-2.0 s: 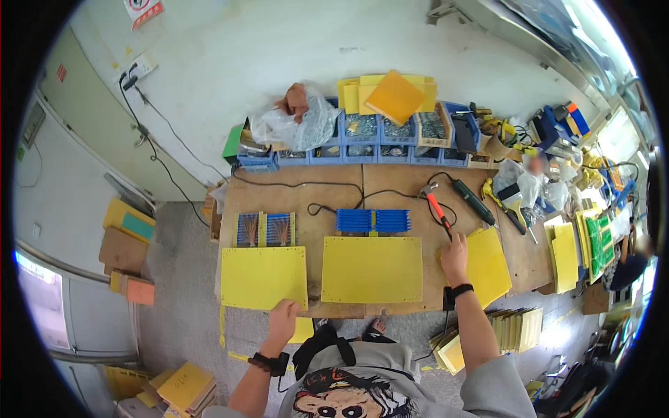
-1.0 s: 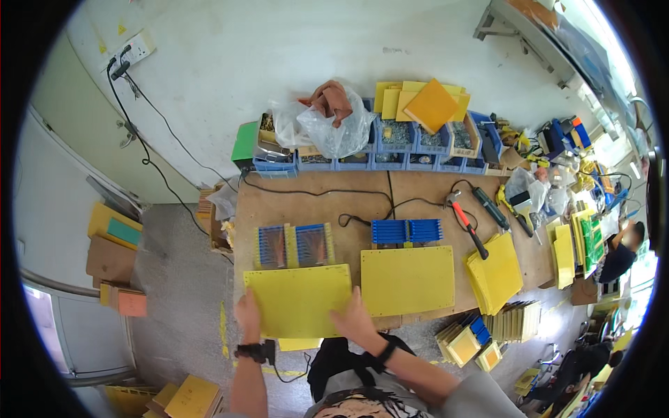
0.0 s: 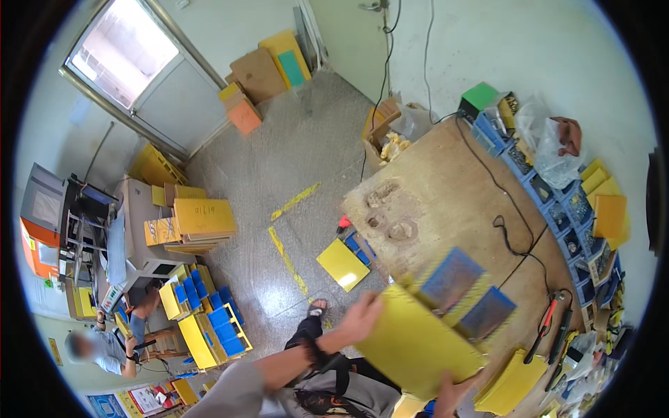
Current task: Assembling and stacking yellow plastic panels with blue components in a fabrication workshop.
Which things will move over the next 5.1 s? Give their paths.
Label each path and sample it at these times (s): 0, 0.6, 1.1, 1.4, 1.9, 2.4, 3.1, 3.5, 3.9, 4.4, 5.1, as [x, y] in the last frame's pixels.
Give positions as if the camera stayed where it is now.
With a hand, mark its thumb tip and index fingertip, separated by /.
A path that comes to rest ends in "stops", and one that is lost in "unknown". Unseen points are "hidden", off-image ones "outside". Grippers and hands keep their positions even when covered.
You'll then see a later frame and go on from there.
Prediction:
yellow panel with copper wires: [429, 336] [317, 281] [335, 263] [344, 263] stops
strip of masking tape: hidden hidden hidden hidden hidden [391, 403] [391, 403] [391, 405] [394, 404] [380, 383] outside
left hand: [379, 302]/[379, 296] [295, 263]/[296, 263] [318, 248]/[316, 246] [309, 274]/[305, 277] [268, 281]/[269, 276] [350, 347]/[348, 340] [399, 407]/[404, 409] [400, 404]/[404, 408] [402, 403]/[404, 408] [405, 404]/[407, 406] [418, 397]/[421, 392]
right hand: [450, 370]/[486, 362] [330, 307]/[333, 304] [344, 282]/[346, 281] [344, 307]/[345, 307] [311, 417]/[314, 416] [300, 412]/[301, 410] [383, 417]/outside [386, 414]/[386, 415] [387, 410]/[386, 411] [369, 397]/[368, 394] outside

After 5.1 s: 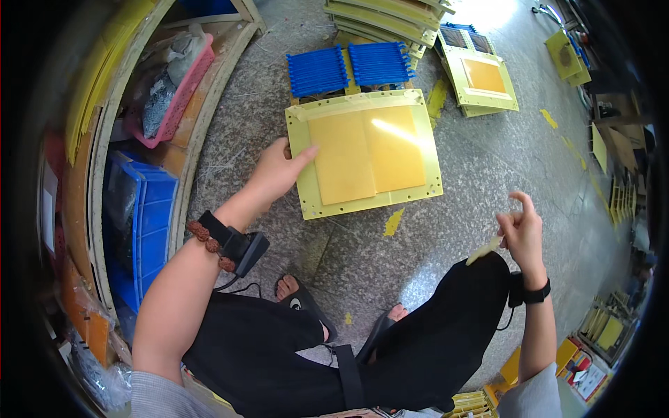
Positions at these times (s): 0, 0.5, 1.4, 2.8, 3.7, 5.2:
yellow panel with orange sheets and blue combs: [363, 141] [365, 139] [365, 129] [332, 141] hidden hidden
strip of masking tape: [484, 250] [492, 241] [476, 230] stops
left hand: [312, 145]/[305, 142] [314, 136]/[317, 147] [311, 105]/[321, 116] [274, 170]/[278, 167] unknown
right hand: [503, 216]/[508, 216] [496, 213]/[501, 217] [491, 232]/[494, 230] [408, 164]/[413, 146] unknown

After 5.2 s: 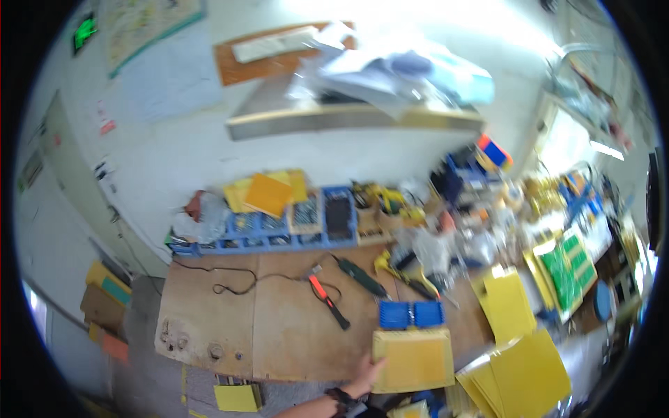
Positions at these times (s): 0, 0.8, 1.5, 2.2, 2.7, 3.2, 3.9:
yellow panel with orange sheets and blue combs: [413, 352] [422, 338] stops
stack of thin yellow sheets: [520, 378] [251, 165] [249, 99] [301, 90] stops
clear plastic container: hidden hidden hidden hidden [483, 268] [421, 331] [337, 340]
left hand: [383, 359]/[383, 357] [277, 328]/[282, 325] [206, 237]/[214, 229] unknown
right hand: outside/[524, 410] [353, 247]/[331, 229] [239, 103]/[240, 119] outside unknown

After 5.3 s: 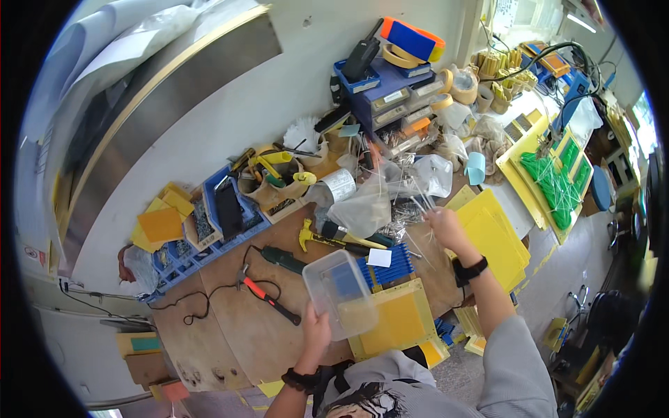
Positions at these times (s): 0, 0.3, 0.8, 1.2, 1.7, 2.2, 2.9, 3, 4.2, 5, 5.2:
clear plastic container: [340, 294] [361, 297] [344, 301] [333, 304] [315, 324] [313, 327] [307, 325] [306, 324] [299, 330] [289, 329] [291, 331]
small bunch of white zip ties: [416, 201] [361, 286] [345, 291] [330, 293] [308, 318] [308, 319] [310, 318] [310, 318] [314, 326] stops
bundle of white zip ties with black piece: hidden hidden hidden hidden hidden hidden [417, 223] [417, 221] [364, 150] [378, 120] [351, 126]
left hand: [325, 314]/[320, 298] [345, 309]/[340, 292] [326, 313]/[321, 295] [313, 317]/[305, 299] [292, 336]/[282, 319] [291, 337]/[282, 320] [292, 338]/[285, 323] [292, 338]/[286, 323] [297, 343]/[290, 330] [292, 344]/[285, 333] [293, 346]/[284, 336]
right hand: [430, 217]/[433, 217] [372, 262]/[366, 269] [382, 278]/[388, 272] [414, 261]/[409, 252] [403, 319]/[403, 314] [424, 241]/[439, 231] [428, 234]/[429, 235] [428, 231]/[427, 234] [362, 165]/[373, 161] [374, 136]/[374, 130] [361, 139]/[366, 125]

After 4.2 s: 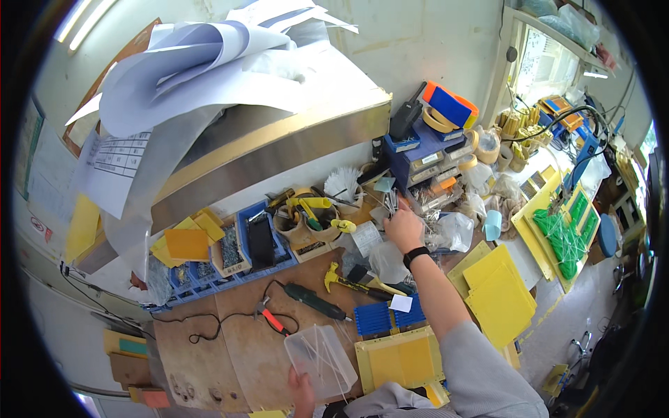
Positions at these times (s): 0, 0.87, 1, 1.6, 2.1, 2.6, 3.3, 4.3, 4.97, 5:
clear plastic container: [320, 363] [316, 363] [316, 365] [319, 346] [332, 332] [321, 336] [299, 355] [329, 346] [311, 369] [313, 376]
small bunch of white zip ties: [325, 362] [320, 362] [320, 362] [317, 338] [316, 338] [316, 338] [298, 353] [329, 343] hidden hidden
bundle of white zip ties with black piece: [391, 203] [407, 176] [382, 180] [386, 174] [325, 318] [325, 334] [310, 354] [337, 345] hidden hidden
labelled clear plastic bag with light blue sheet: [365, 239] [365, 239] [365, 239] [365, 239] [365, 239] [365, 239] [344, 247] [426, 292] [304, 393] [304, 390]
left hand: [306, 377]/[300, 363] [301, 377]/[294, 366] [301, 379]/[292, 369] [303, 363]/[295, 349] [323, 350]/[308, 333] [311, 358]/[297, 340] [292, 369]/[278, 354] [317, 359]/[305, 345] [295, 390]/[286, 376] [295, 392]/[287, 377]
right hand: [388, 217]/[398, 214] [402, 191]/[402, 185] [391, 193]/[396, 180] [401, 191]/[400, 186] [336, 326]/[341, 325] [363, 321]/[365, 313] [350, 240]/[355, 233] [434, 299]/[429, 303] [317, 405]/[318, 396] [314, 404]/[316, 396]

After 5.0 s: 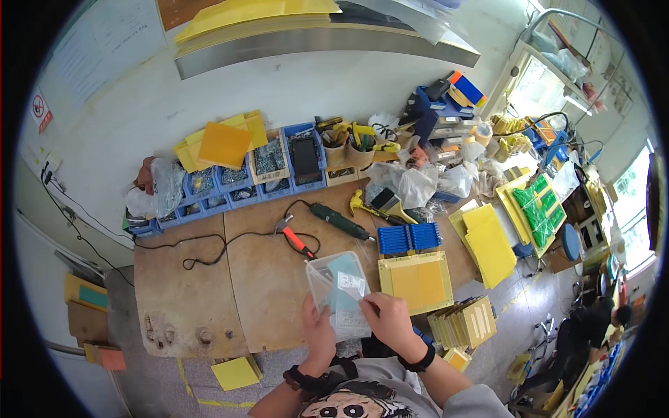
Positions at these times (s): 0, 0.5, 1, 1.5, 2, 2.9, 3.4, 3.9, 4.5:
clear plastic container: [340, 295] [341, 291] [558, 172] outside outside hidden hidden hidden hidden
labelled clear plastic bag with light blue sheet: [348, 294] [343, 288] [564, 141] outside outside hidden hidden hidden hidden
left hand: [326, 308]/[316, 292] [322, 303]/[317, 288] [235, 332]/[233, 319] [28, 184]/[29, 184] unknown
right hand: [362, 307]/[364, 298] [371, 320]/[380, 299] [609, 175]/[590, 154] outside outside unknown

